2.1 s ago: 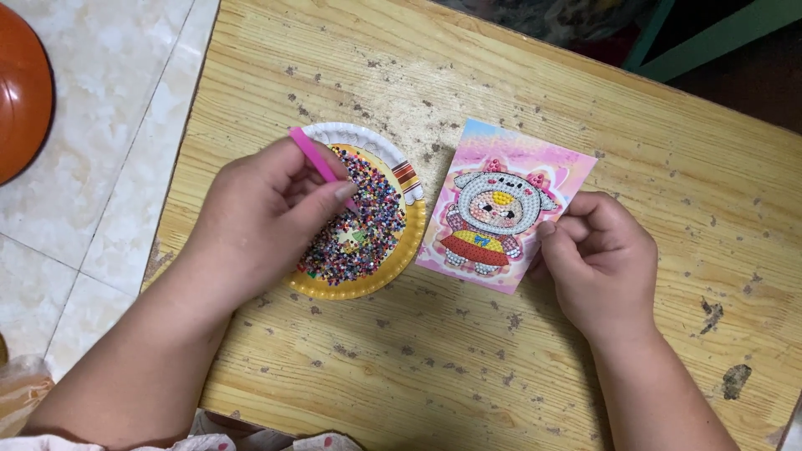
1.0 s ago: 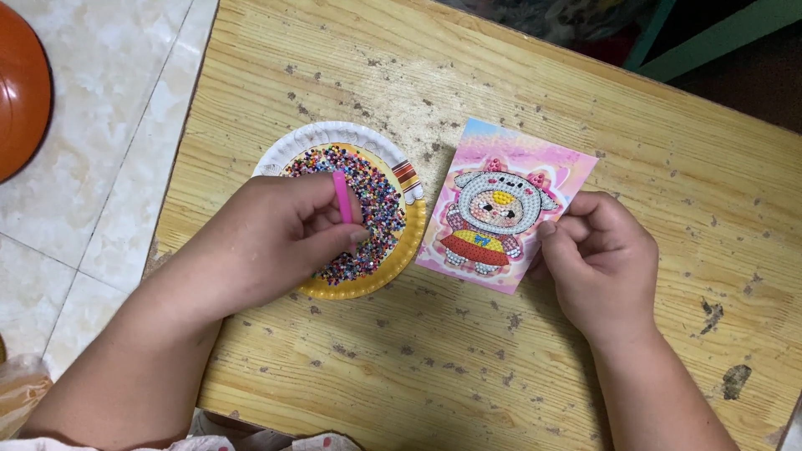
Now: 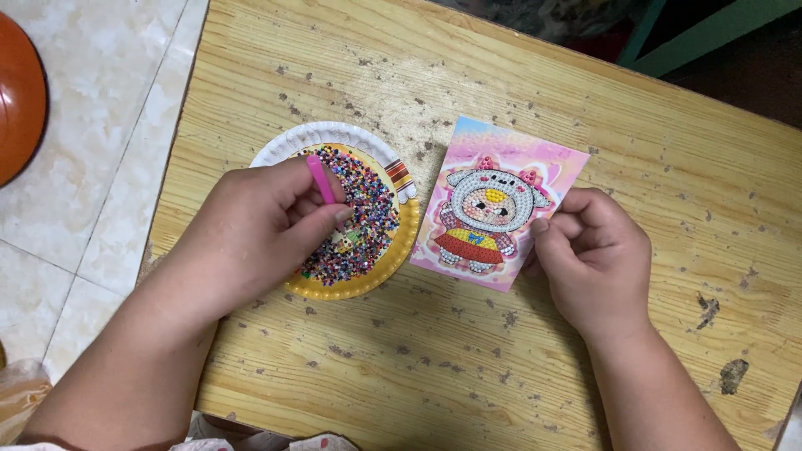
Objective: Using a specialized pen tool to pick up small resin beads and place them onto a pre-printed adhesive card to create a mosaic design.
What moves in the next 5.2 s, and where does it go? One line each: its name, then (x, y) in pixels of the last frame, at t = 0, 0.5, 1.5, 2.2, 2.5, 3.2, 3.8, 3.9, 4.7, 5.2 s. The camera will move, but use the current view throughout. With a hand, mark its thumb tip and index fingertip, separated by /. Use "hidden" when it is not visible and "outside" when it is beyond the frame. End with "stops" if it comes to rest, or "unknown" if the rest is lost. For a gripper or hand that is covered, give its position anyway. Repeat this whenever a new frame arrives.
pink diamond painting pen: (326, 189) (322, 183) (451, 299) (453, 298) (424, 286) (325, 170) (341, 191) (335, 189) (335, 183) (286, 158)
pink cartoon mosaic card: (493, 205) (491, 205) (483, 207) (483, 205) (481, 207) (478, 211) (478, 213) (479, 212) (480, 211) (486, 210)
left hand: (344, 215)/(339, 219) (347, 209)/(346, 207) (466, 308)/(478, 282) (466, 306)/(479, 280) (448, 293)/(455, 270) (336, 180)/(334, 173) (347, 200)/(332, 214) (344, 199)/(322, 222) (344, 193)/(323, 215) (313, 194)/(331, 169)
right hand: (541, 220)/(543, 212) (538, 220)/(542, 216) (527, 220)/(530, 226) (528, 221)/(524, 221) (529, 222)/(527, 226) (525, 221)/(520, 218) (526, 223)/(517, 215) (525, 223)/(518, 217) (527, 221)/(520, 211) (535, 219)/(533, 213)

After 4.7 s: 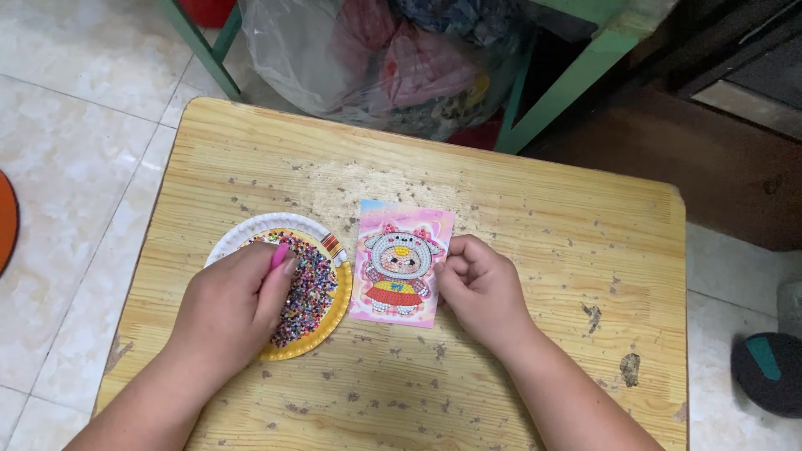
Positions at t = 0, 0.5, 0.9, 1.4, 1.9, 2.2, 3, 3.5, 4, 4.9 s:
pink diamond painting pen: (278, 258) (237, 244) (236, 237) (226, 228) (253, 234) (252, 236) (254, 238) (251, 238) (251, 238) (245, 234)
left hand: (286, 265)/(271, 286) (262, 270)/(274, 247) (266, 267)/(270, 244) (257, 244)/(268, 237) (265, 230)/(280, 244) (264, 231)/(278, 244) (266, 235)/(275, 250) (263, 234)/(276, 247) stops
right hand: (438, 266)/(432, 259) (445, 264)/(443, 259) (448, 263)/(444, 257) (447, 263)/(443, 257) (449, 264)/(445, 256) (450, 265)/(448, 258) (448, 264)/(451, 263) stops

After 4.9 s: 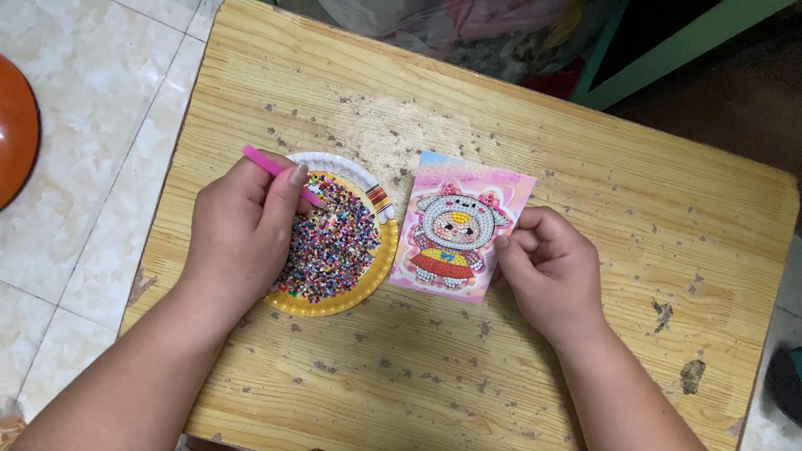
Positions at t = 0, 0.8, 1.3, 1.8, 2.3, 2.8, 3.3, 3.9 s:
pink diamond painting pen: (281, 174) (285, 177) (294, 186) (369, 252) (371, 252) (373, 250) (318, 216) (300, 183)
left hand: (298, 171)/(308, 195) (299, 177)/(308, 192) (318, 190)/(326, 197) (394, 252)/(403, 237) (396, 251)/(404, 237) (399, 250)/(406, 234) (350, 219)/(361, 210) (318, 188)/(314, 196)

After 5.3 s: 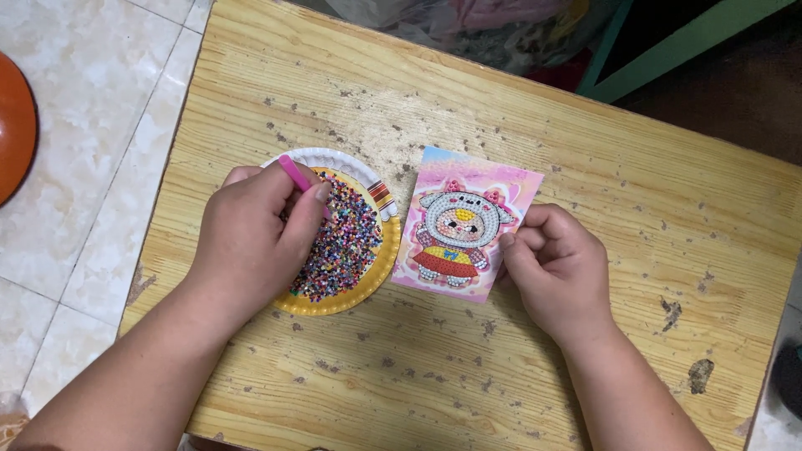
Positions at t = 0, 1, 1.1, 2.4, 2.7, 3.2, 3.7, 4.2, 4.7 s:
pink diamond painting pen: (302, 183) (302, 183) (303, 183) (267, 164) (271, 165) (277, 168) (272, 167) (268, 164) (266, 163)
left hand: (321, 192)/(312, 209) (321, 193)/(312, 212) (322, 193)/(310, 214) (285, 166)/(285, 190) (289, 169)/(288, 189) (294, 171)/(295, 192) (289, 170)/(294, 191) (284, 168)/(280, 184) (288, 168)/(280, 181)

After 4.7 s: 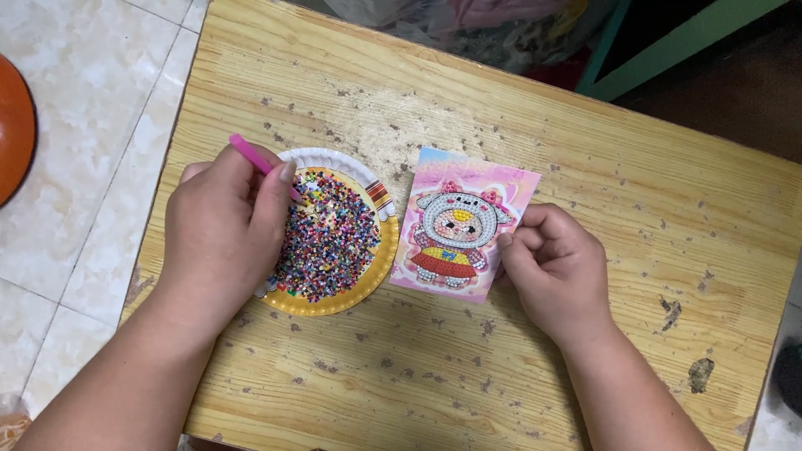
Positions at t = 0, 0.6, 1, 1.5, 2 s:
pink diamond painting pen: (263, 164) (268, 163) (259, 163) (261, 165) (242, 158)
left hand: (285, 169)/(277, 182) (293, 175)/(277, 183) (295, 174)/(264, 190) (286, 179)/(275, 179) (265, 169)/(273, 180)

